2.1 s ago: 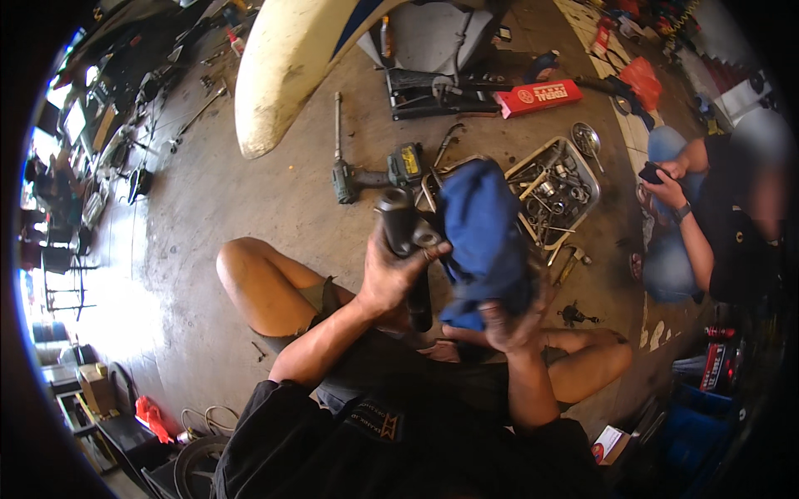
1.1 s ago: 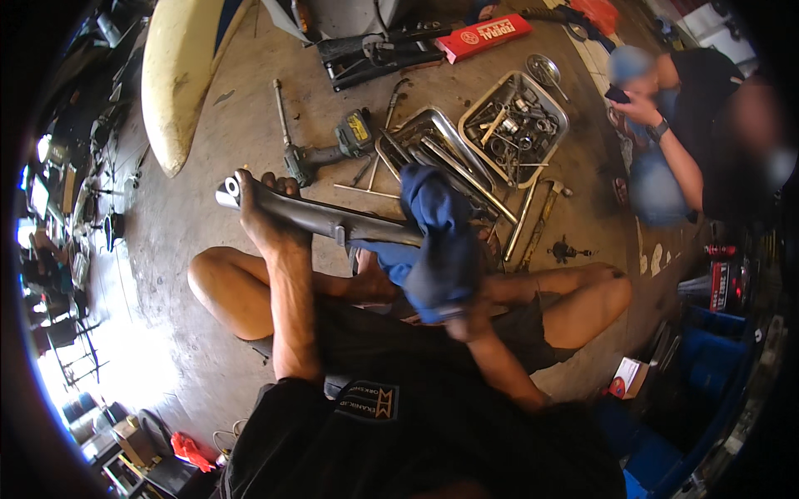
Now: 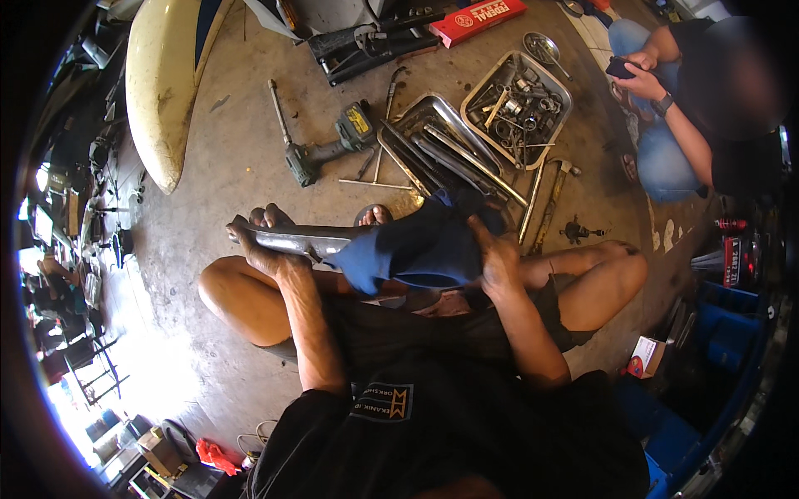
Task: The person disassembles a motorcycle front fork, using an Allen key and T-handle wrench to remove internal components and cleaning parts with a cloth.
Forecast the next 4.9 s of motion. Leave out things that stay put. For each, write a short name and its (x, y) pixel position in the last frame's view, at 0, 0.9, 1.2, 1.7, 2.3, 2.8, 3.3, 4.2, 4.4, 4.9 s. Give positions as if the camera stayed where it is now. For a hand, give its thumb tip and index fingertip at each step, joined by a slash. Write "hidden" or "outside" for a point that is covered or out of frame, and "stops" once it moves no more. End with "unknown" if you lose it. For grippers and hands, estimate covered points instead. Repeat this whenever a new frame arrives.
dark metal fork outer tube: (327, 242) (315, 208) stops
dark metal fork outer tube: (452, 162) (452, 162) (452, 162) (443, 161) (446, 170) (442, 187) (410, 208) (403, 189) (381, 170) (399, 196)
blue cloth: (418, 247) (441, 281) (436, 277) (439, 288) (455, 265) (456, 224) (433, 193) (442, 245) (438, 265) (438, 275)
left hand: (232, 225)/(242, 225) (290, 185)/(286, 205) (280, 194)/(266, 206) (472, 175)/(452, 185) (459, 185)/(453, 184) (448, 242)/(432, 213) (432, 284)/(400, 228) (411, 275)/(386, 223) (400, 252)/(373, 207) (407, 263)/(385, 215)
right hand: (469, 219)/(475, 208) (435, 290)/(439, 270) (430, 290)/(432, 269) (435, 281)/(443, 256) (466, 258)/(475, 239) (444, 237)/(474, 200) (424, 173)/(446, 160) (436, 208)/(431, 205) (415, 268)/(429, 243) (428, 268)/(428, 227)

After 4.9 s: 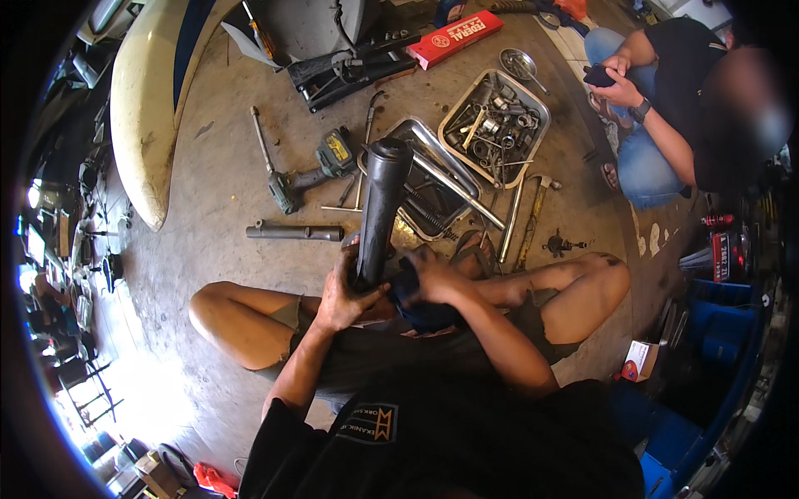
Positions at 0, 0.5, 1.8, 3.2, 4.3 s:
dark metal fork outer tube: (378, 225) (347, 238) (356, 292) (361, 305) (371, 244)
blue cloth: (422, 297) (427, 247) (424, 268) (443, 272) (402, 281)
left hand: (390, 288)/(366, 242) (385, 264)/(372, 230) (377, 289)/(373, 259) (367, 308)/(375, 278) (380, 242)/(372, 235)
right hand: (412, 291)/(410, 251) (442, 275)/(456, 222) (419, 237)/(430, 219) (422, 312)/(417, 263) (429, 251)/(433, 244)

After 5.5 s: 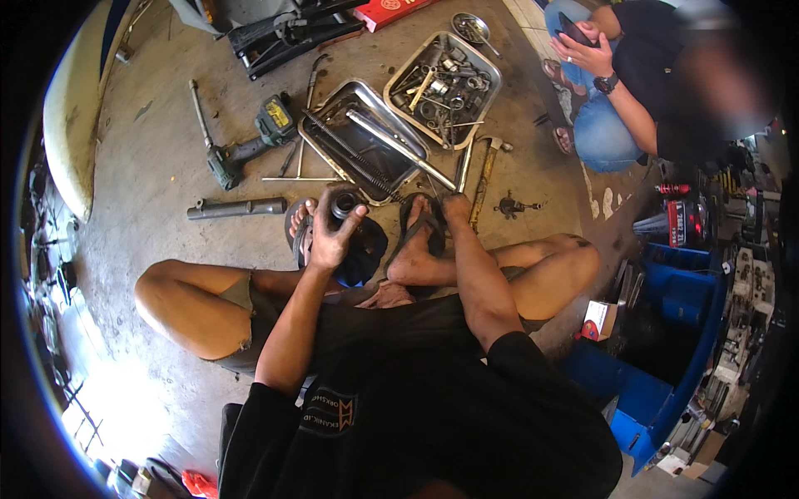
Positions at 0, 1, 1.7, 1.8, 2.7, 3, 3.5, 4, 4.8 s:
dark metal fork outer tube: (341, 215) (367, 218) (348, 211) (368, 236) (348, 217) (358, 214) (351, 213) (358, 211) (359, 209)
flat screwdriver with thick shaft: (443, 202) (409, 225) (380, 229) (374, 230) (462, 199) (459, 208) (453, 223) (448, 237) (448, 237)
left hand: (363, 207)/(351, 191) (388, 216)/(378, 200) (379, 213)/(369, 200) (384, 226)/(375, 210) (376, 216)/(365, 207) (387, 212)/(375, 204) (378, 213)/(366, 204) (386, 213)/(376, 202) (384, 210)/(374, 197)
right hand: (443, 197)/(447, 202) (449, 243)/(439, 220) (416, 262)/(408, 238) (402, 263)/(397, 239) (465, 190)/(469, 184) (443, 198)/(448, 196) (441, 204)/(440, 207) (462, 213)/(467, 212) (634, 263)/(624, 254)

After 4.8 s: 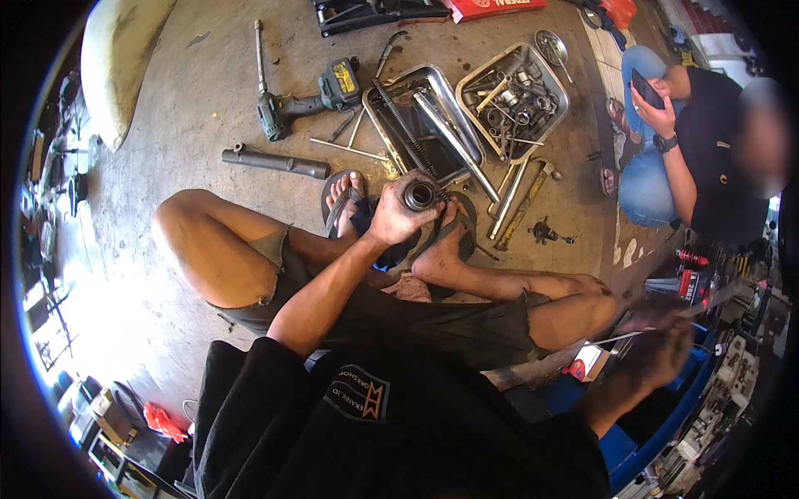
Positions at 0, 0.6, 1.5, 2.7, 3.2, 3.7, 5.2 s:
dark metal fork outer tube: (415, 200) (401, 183) (391, 182) (391, 183) (374, 175) (366, 187) (358, 188)
long thin screwdriver: (630, 334) (513, 252) (495, 263) (509, 248) (480, 242) (454, 232) (489, 226)
left hand: (440, 208)/(433, 192) (421, 191)/(413, 175) (415, 188)/(406, 172) (414, 191)/(409, 175) (401, 176)/(393, 167) (362, 168)/(370, 155) (364, 152)/(364, 153)
right hand: (658, 327)/(652, 316) (501, 336)/(499, 313) (555, 339)/(543, 303) (595, 343)/(564, 291) (540, 320)/(531, 278) (502, 307)/(495, 259) (599, 312)/(581, 282)

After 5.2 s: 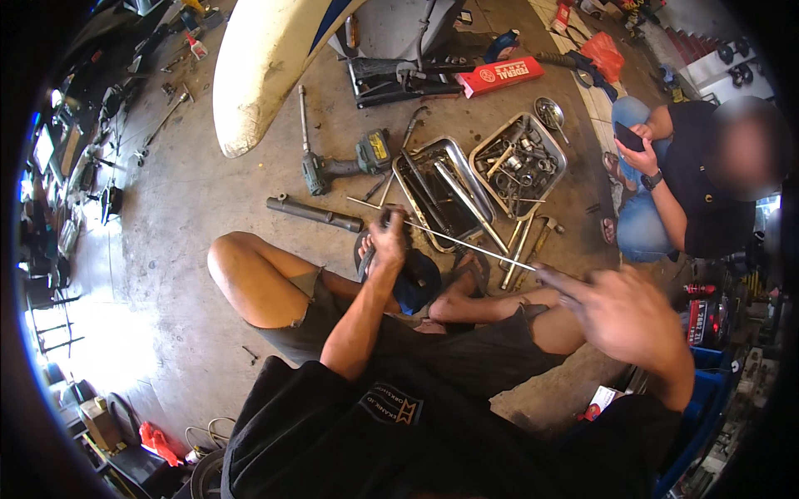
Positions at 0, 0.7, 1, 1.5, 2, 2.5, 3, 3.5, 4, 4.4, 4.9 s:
dark metal fork outer tube: (392, 237) (380, 229) (386, 242) (375, 247) (381, 257) (383, 259) (382, 258) (388, 256) (392, 256) (385, 257) (386, 260)
long thin screwdriver: (499, 257) (527, 344) hidden hidden hidden hidden hidden hidden hidden hidden hidden
metal T-handle wrench: (388, 185) (388, 185) (388, 185) (388, 185) (388, 185) (392, 190) (392, 180) (361, 210) (346, 216) (359, 223) (366, 231)
left hand: (398, 206)/(397, 208) (375, 192)/(365, 196) (355, 200)/(346, 203) (332, 217)/(321, 227) (344, 225)/(337, 230) (357, 234)/(347, 232) (355, 235)/(345, 232) (362, 230)/(351, 228) (365, 229)/(354, 225) (357, 232)/(349, 228) (358, 232)/(347, 228)
right hand: (587, 305)/(569, 284) (501, 334)/(504, 334) (503, 333)/(504, 333) (519, 266)/(520, 258) (396, 189)/(389, 183) (398, 188)/(378, 185) (389, 189)/(372, 182) (364, 213)/(361, 201) (348, 222)/(343, 211) (360, 230)/(356, 220) (363, 239)/(357, 227)

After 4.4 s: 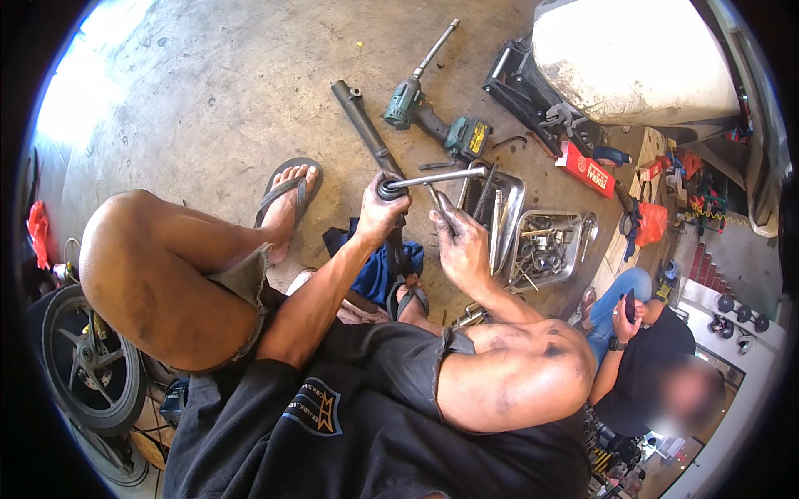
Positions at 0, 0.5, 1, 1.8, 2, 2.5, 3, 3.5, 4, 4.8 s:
dark metal fork outer tube: (395, 231) (392, 233) (391, 231) (396, 234) (392, 230) (386, 234) (379, 223) (388, 202) (385, 214) hidden
metal T-handle wrench: (441, 206) (433, 215) (423, 237) (448, 215) (444, 211) (423, 219) (455, 198) (435, 195) (435, 207) hidden
left hand: (409, 199)/(403, 186) (408, 198)/(399, 184) (403, 197)/(397, 182) (416, 210)/(410, 210) (410, 208)/(406, 206) (397, 202)/(394, 203) (381, 183)/(378, 184) (381, 171)/(357, 182) (366, 41)/(362, 43) outside
right hand: (437, 214)/(436, 198) (425, 220)/(424, 201) (412, 242)/(418, 223) (471, 253)/(470, 237) (455, 252)/(455, 240) (427, 248)/(422, 237) (452, 221)/(455, 215) (423, 211)/(432, 203) (438, 219)/(446, 216) outside

